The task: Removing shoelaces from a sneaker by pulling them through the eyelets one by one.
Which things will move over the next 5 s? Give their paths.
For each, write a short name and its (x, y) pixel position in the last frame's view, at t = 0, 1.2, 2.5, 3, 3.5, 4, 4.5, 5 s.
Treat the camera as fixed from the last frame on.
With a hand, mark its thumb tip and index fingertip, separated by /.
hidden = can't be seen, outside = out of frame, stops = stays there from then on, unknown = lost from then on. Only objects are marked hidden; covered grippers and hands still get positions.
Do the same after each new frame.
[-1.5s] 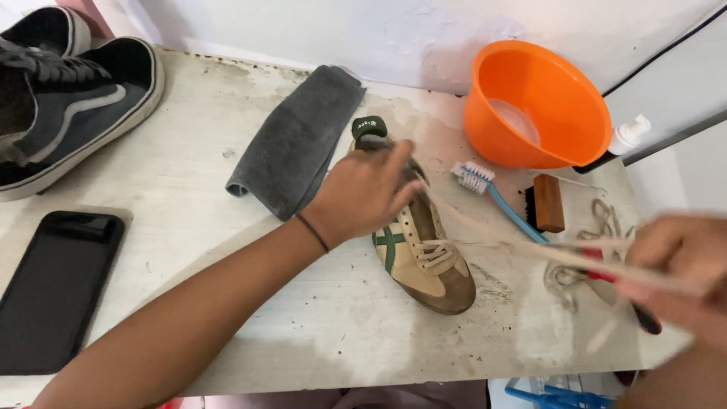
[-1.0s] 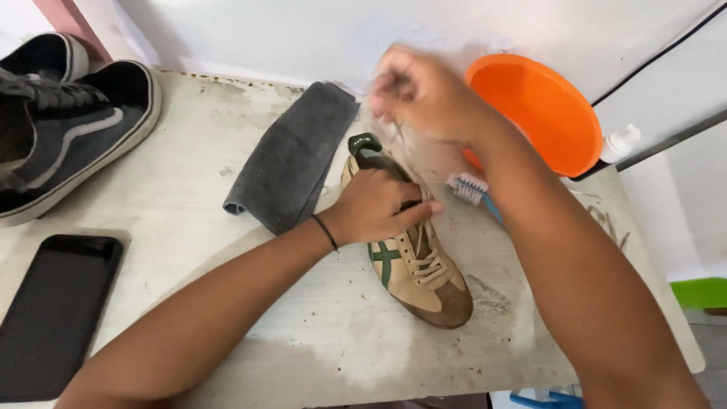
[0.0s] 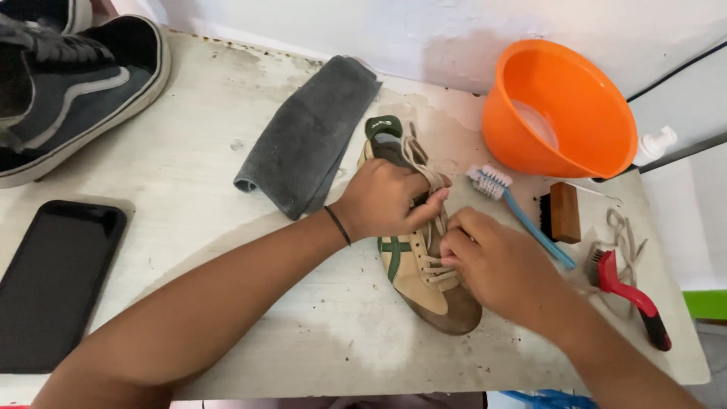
tan sneaker with green stripes: (413, 241) (405, 254) (412, 228) (411, 226) (413, 226) (411, 225) (410, 227) (411, 238)
beige shoelace: (436, 244) (424, 277) (439, 247) (439, 260) (449, 257) (439, 253) (434, 258) (440, 279)
left hand: (447, 193)/(409, 205) (448, 216)/(442, 191) (446, 200)/(454, 149) (443, 195)/(448, 146) (448, 201)/(447, 159) (446, 196)/(445, 162) (446, 200)/(446, 163) (450, 202)/(452, 159)
right hand: (440, 257)/(454, 251) (428, 298)/(438, 304) (443, 273)/(465, 270) (445, 348)/(455, 299) (466, 284)/(481, 282) (446, 262)/(459, 257) (437, 280)/(434, 275) (466, 392)/(454, 328)

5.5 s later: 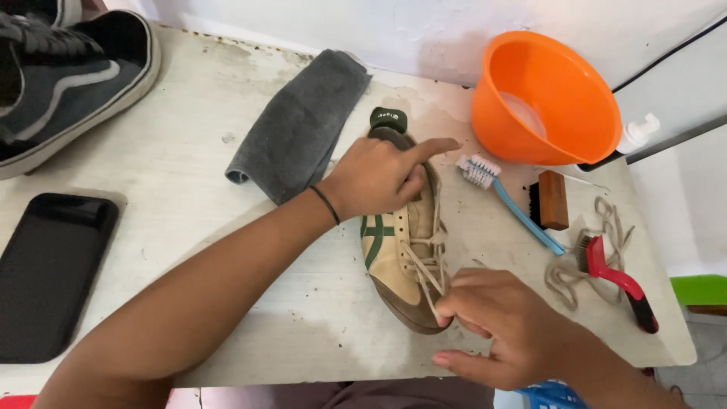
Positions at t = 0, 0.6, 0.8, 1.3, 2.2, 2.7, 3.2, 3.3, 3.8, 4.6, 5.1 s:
tan sneaker with green stripes: (402, 229) (411, 231) (408, 220) (399, 219) (404, 216) (402, 216) (392, 205) (392, 203) (390, 203) (379, 202) (371, 186)
beige shoelace: (429, 270) (442, 273) (447, 280) (433, 274) (435, 260) (425, 253) (431, 269) (434, 268) (423, 248) (420, 283) (423, 269)
left hand: (418, 169)/(453, 138) (424, 178)/(460, 148) (417, 161)/(452, 136) (404, 157)/(439, 142) (403, 162)/(435, 145) (397, 164)/(427, 147) (394, 153)/(419, 133) (391, 151)/(418, 132) (388, 152)/(414, 134) (388, 145)/(412, 132) (379, 128)/(401, 117)
right hand: (430, 358)/(446, 330) outside/(509, 383) outside (453, 399)/(472, 384) (452, 328)/(460, 340) (428, 281)/(457, 291) (469, 358)/(501, 366) (476, 350)/(515, 363) (482, 329)/(464, 318) outside outside/(484, 397)

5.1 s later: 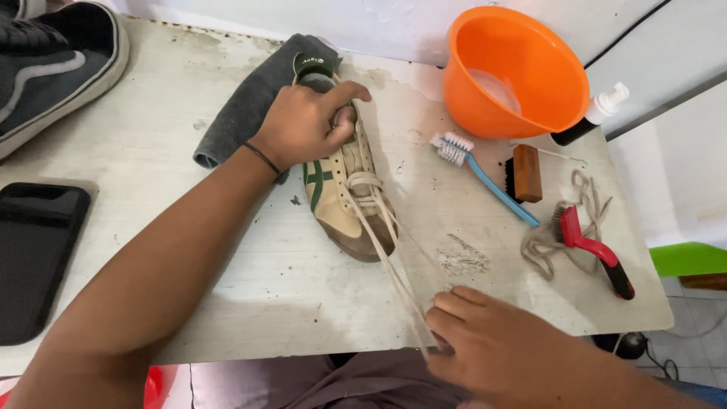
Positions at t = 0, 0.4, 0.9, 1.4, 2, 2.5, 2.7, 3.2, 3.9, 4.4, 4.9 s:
tan sneaker with green stripes: (341, 168) (332, 160) (333, 164) (329, 162) (330, 152) (330, 156) (330, 156) (329, 156) (330, 154) (323, 156) (330, 161)
beige shoelace: (389, 244) (372, 247) (377, 251) (371, 253) (390, 242) (391, 235) (396, 235) (396, 231) (400, 247) (389, 245) (377, 233)
left hand: (344, 109)/(366, 97) (330, 100)/(351, 86) (333, 104)/(356, 93) (328, 101)/(350, 87) (324, 96)/(345, 81) (324, 99)/(344, 86) (327, 99)/(348, 85) (328, 101)/(348, 88) (327, 101)/(346, 88) (333, 108)/(343, 79) (334, 103)/(357, 87)
right hand: outside/(451, 365) (422, 389)/(419, 367) outside/(428, 397) (416, 379)/(420, 388) (431, 359)/(468, 379) (442, 361)/(458, 355) (449, 350)/(458, 289) (455, 329)/(471, 299) (445, 365)/(455, 349) (459, 401)/(481, 368) (423, 318)/(450, 333)

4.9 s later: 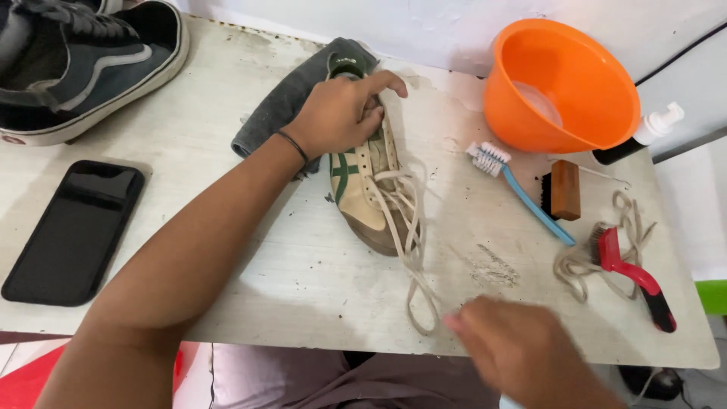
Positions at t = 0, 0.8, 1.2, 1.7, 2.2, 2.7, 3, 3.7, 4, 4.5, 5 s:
tan sneaker with green stripes: (368, 165) (370, 177) (372, 178) (371, 176) (381, 168) (378, 167) (378, 173) (372, 179) stops
beige shoelace: (411, 239) (414, 238) (414, 226) (398, 212) (417, 242) (412, 242) (413, 237) (416, 226) (413, 234) (419, 213) (466, 259)
left hand: (376, 109)/(401, 95) (373, 140)/(399, 133) (405, 166)/(396, 149) (407, 165)/(395, 149) (409, 178)/(395, 182) (390, 169)/(379, 170) (379, 169)/(403, 169) (400, 170)/(391, 175) (401, 168)/(389, 173) (402, 170)/(389, 172) (408, 173)/(378, 182)
right hand: (452, 327)/(478, 345) (443, 268)/(446, 275) (447, 238)/(441, 245) (373, 269)/(382, 280) (413, 210)/(426, 211) (425, 214)/(428, 221) (423, 200)/(421, 194) (516, 221)/(517, 234) (494, 214)/(492, 230) (445, 204)/(453, 229) (568, 263)/(551, 272)

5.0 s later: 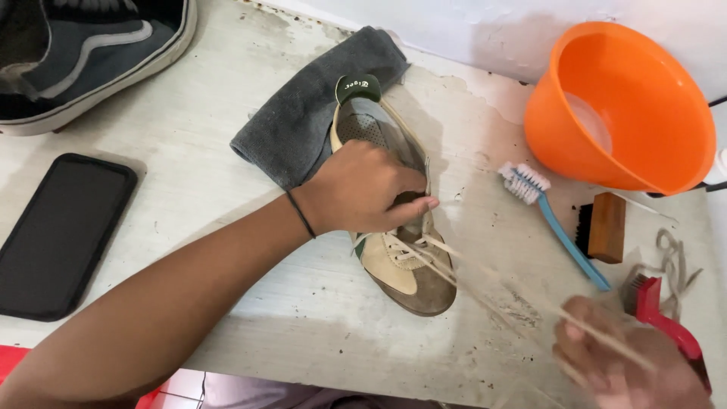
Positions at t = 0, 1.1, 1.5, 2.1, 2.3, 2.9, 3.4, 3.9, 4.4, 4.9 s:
tan sneaker with green stripes: (389, 204) (386, 202) (389, 198) (391, 218) (384, 207) (394, 244) (383, 214) (380, 210) stops
beige shoelace: (483, 290) (450, 283) (435, 288) (435, 303) (488, 304) (390, 147) (390, 176) (389, 197) (396, 212) (405, 219)
left hand: (432, 201)/(396, 204) (427, 205)/(394, 203) (435, 202)/(397, 202) (380, 250)/(375, 239) (393, 142)/(359, 157) (430, 211)/(419, 230) (404, 180)/(368, 191) (407, 170)/(373, 185) (412, 200)/(384, 178) (416, 214)/(414, 173)
right hand: (599, 310)/(579, 319) (578, 364)/(574, 377) (549, 358)/(525, 334) (442, 359)/(434, 346) (655, 404)/outside (340, 33)/(366, 37) (431, 234)/(437, 214) (391, 249)/(397, 248) (391, 262)/(422, 271) (390, 273)/(429, 263)

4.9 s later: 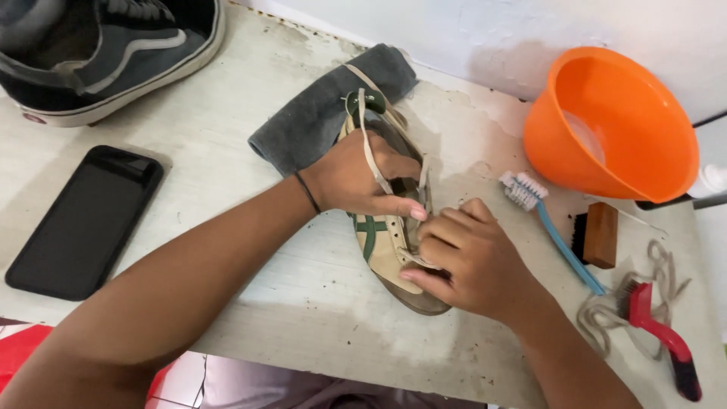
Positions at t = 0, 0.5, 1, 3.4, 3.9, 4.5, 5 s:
tan sneaker with green stripes: (389, 214) (392, 207) (385, 193) (422, 194) (414, 217) (413, 234) (420, 234)
beige shoelace: (415, 222) (426, 209) (421, 232) (349, 285) (520, 373) (437, 163) (408, 166)
left hand: (425, 217)/(423, 181) (413, 226)/(421, 174) (396, 201)/(415, 140) (440, 185)/(416, 187) (448, 210)/(427, 182) (447, 225)/(474, 192) (428, 184)/(385, 201)
right hand: (399, 272)/(436, 264) (400, 272)/(434, 257) (430, 342)/(451, 302) (318, 406)/(294, 297) (484, 399)/(492, 408) (347, 12)/(365, 26) (464, 161)/(469, 131)

